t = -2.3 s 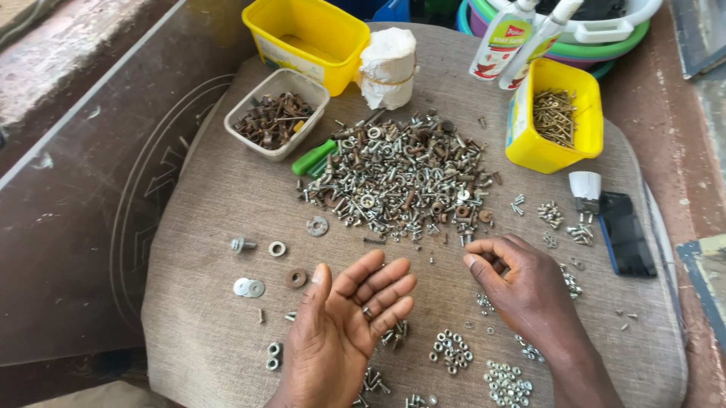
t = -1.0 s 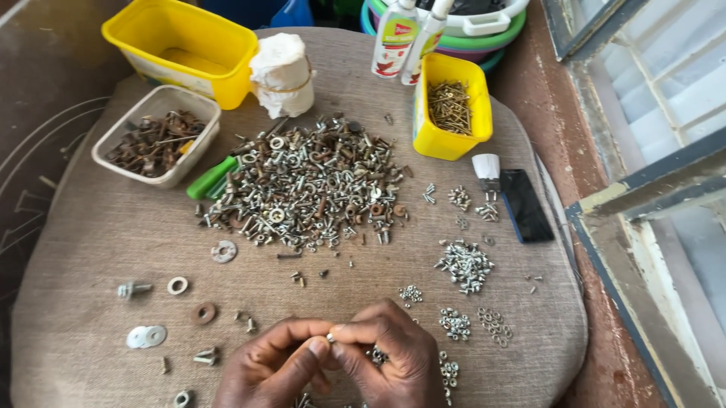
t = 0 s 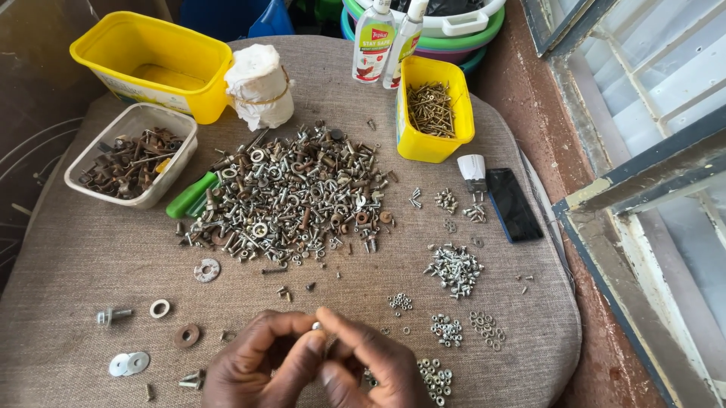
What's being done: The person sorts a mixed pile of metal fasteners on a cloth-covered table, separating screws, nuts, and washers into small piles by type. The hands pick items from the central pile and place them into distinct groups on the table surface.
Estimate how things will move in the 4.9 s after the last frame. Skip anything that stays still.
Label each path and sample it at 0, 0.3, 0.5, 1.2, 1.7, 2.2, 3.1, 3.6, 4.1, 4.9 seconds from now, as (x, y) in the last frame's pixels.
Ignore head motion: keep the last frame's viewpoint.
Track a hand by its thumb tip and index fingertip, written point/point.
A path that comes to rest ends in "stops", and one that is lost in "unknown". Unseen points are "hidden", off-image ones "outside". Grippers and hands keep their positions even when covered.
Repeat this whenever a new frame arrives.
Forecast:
small silver screw: (316, 326) (363, 324) (368, 325) (386, 325) (398, 325) (390, 337) (372, 336) (358, 349) (515, 293) (502, 301)
left hand: (323, 338)/(319, 324) (364, 337)/(363, 311) (370, 345)/(376, 323) (370, 340)/(385, 320) (364, 331)/(366, 319) (379, 347)/(384, 333) (365, 358)/(369, 338) (355, 352)/(361, 349) (290, 319)/(313, 323) (275, 312)/(294, 318)
right hand: (321, 369)/(320, 311) (376, 333)/(353, 324) (387, 341)/(373, 332) (402, 332)/(386, 329) (421, 327)/(412, 318) (407, 340)/(389, 333) (383, 346)/(383, 335) (357, 356)/(359, 356) (514, 305)/(523, 300) (499, 313)/(509, 305)

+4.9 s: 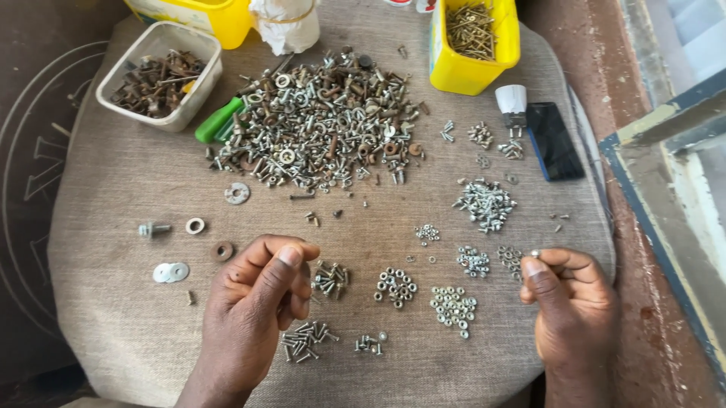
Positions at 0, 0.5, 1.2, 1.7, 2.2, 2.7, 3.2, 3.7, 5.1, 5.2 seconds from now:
small silver screw: (534, 254) (523, 271) (521, 272) (516, 272) (516, 272) (479, 284) (415, 307) (410, 303) hidden hidden
left hand: (293, 250)/(313, 259) (294, 263)/(316, 267) (312, 270)/(332, 274) (319, 273)/(340, 280) unknown
right hand: (530, 266)/(542, 258) (519, 281)/(529, 279) (526, 283)/(521, 269) (520, 285)/(519, 270) (519, 284)/(516, 272) (488, 298)/(482, 286) (423, 311)/(412, 306) (416, 316)/(408, 306) (360, 192)/(363, 195) (352, 189)/(361, 196)

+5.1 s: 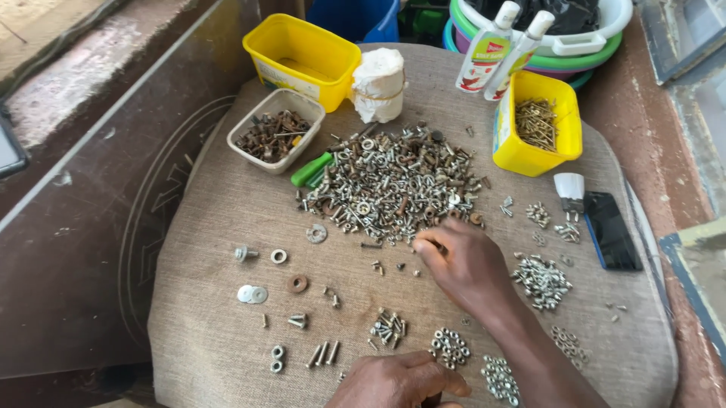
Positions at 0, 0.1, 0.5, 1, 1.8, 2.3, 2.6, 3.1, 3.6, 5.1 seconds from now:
left hand: outside/(465, 394) outside/(471, 399) outside/(469, 404) outside/(470, 407) outside outside/(471, 407) outside/(469, 407) outside outside outside/(514, 340)
right hand: (418, 248)/(418, 250) (410, 244)/(416, 251) (422, 244)/(417, 240) (420, 280)/(413, 274) (412, 280)/(406, 274) (411, 277)/(400, 280) (422, 267)/(411, 274) (547, 294)/(545, 281) (541, 383)/(535, 375) (552, 327)/(535, 391)

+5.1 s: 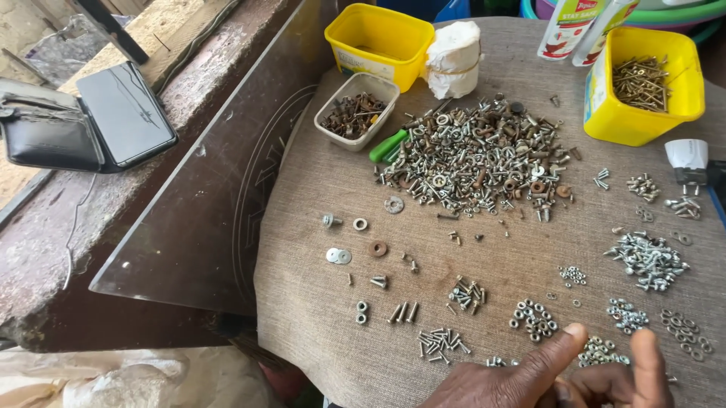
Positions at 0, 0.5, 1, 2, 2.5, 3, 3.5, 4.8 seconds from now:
left hand: outside/(578, 342) (559, 405)/(572, 324) (539, 383)/(550, 301) (363, 122)/(365, 104) (389, 167)/(380, 126) (386, 164)/(378, 129) (385, 161)/(376, 128) (381, 159)/(372, 131)
right hand: (638, 336)/(612, 406) (634, 341)/(672, 317) unknown

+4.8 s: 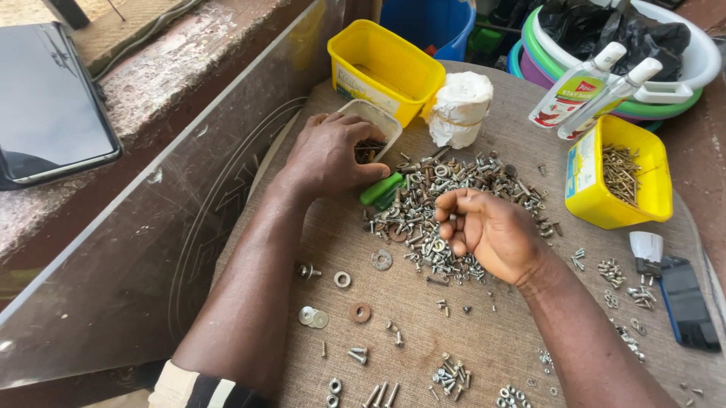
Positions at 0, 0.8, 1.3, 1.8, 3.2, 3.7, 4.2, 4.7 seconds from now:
small bunch of silver screws: (451, 218) (438, 208) hidden hidden (466, 225) hidden hidden hidden
right hand: (457, 202)/(439, 204) (446, 212)/(434, 208) (413, 227)/(408, 226) (416, 229)/(412, 232) (478, 210)/(460, 214) (451, 247)/(437, 238) (454, 257)/(441, 247) (455, 255)/(444, 250)

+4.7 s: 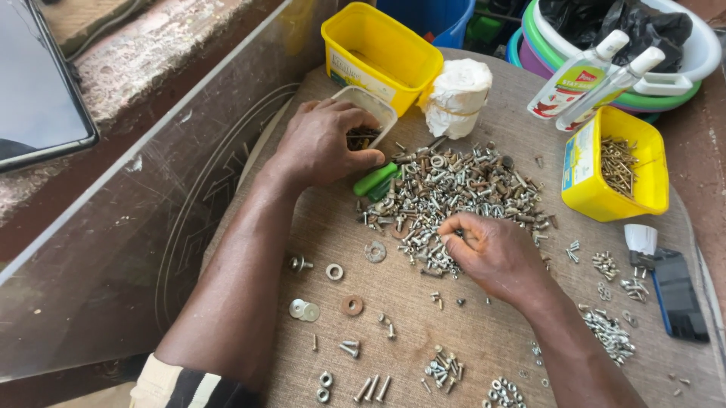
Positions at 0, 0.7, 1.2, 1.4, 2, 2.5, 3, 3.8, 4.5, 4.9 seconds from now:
left hand: (384, 159)/(377, 127) (383, 159)/(376, 128) (383, 158)/(375, 127) (383, 159)/(375, 127) (382, 157)/(376, 126) (383, 158)/(376, 127) (402, 165)/(398, 156) (432, 246)/(432, 247) (436, 258)/(433, 255) (427, 247)/(426, 251)
right hand: (453, 245)/(443, 241) (457, 254)/(443, 253) (442, 264)/(432, 257) (449, 270)/(435, 254) (467, 258)/(457, 254) (448, 268)/(436, 263) (442, 258)/(440, 258) (490, 257)/(480, 249) (472, 251)/(478, 247) (469, 268)/(447, 265)

